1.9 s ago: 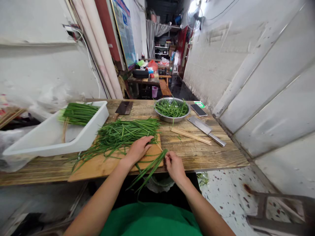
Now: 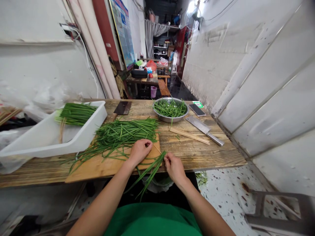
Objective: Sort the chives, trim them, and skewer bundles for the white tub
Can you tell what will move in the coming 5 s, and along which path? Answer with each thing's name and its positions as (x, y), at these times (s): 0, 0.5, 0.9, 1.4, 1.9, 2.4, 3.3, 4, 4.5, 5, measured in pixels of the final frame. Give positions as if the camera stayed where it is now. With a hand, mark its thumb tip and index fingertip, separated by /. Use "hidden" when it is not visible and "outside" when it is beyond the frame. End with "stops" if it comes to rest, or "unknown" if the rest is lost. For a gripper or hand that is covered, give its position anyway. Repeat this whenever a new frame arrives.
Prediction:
left hand: (151, 145)/(152, 146) (157, 149)/(159, 152) (151, 147)/(149, 148) (151, 144)/(153, 143) (150, 144)/(152, 145) (150, 145)/(152, 143) (150, 145)/(153, 143) (150, 151)/(154, 151) (149, 147)/(150, 148) (150, 144)/(152, 144)

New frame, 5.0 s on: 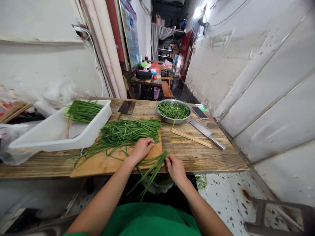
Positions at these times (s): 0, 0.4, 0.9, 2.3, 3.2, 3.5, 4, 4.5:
left hand: (153, 144)/(155, 144) (153, 145)/(154, 146) (153, 145)/(154, 146) (153, 145)/(155, 146) (153, 144)/(155, 146) (153, 144)/(154, 146) (153, 145)/(155, 145) (160, 152)/(163, 154)

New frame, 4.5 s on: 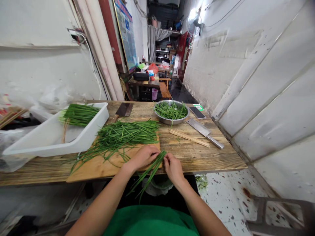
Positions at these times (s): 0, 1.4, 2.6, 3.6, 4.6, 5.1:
left hand: (158, 153)/(160, 155) (151, 145)/(153, 145) (154, 148)/(155, 147) (151, 145)/(153, 144) (152, 144)/(154, 145) (153, 146)/(155, 146)

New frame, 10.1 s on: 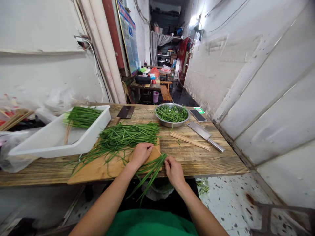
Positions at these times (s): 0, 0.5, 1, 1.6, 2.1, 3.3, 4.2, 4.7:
left hand: (152, 146)/(155, 147) (153, 147)/(155, 148) (155, 150)/(158, 150) (154, 145)/(154, 147) (153, 145)/(153, 148) (155, 146)/(157, 144) (159, 151)/(161, 152) (150, 144)/(152, 144)

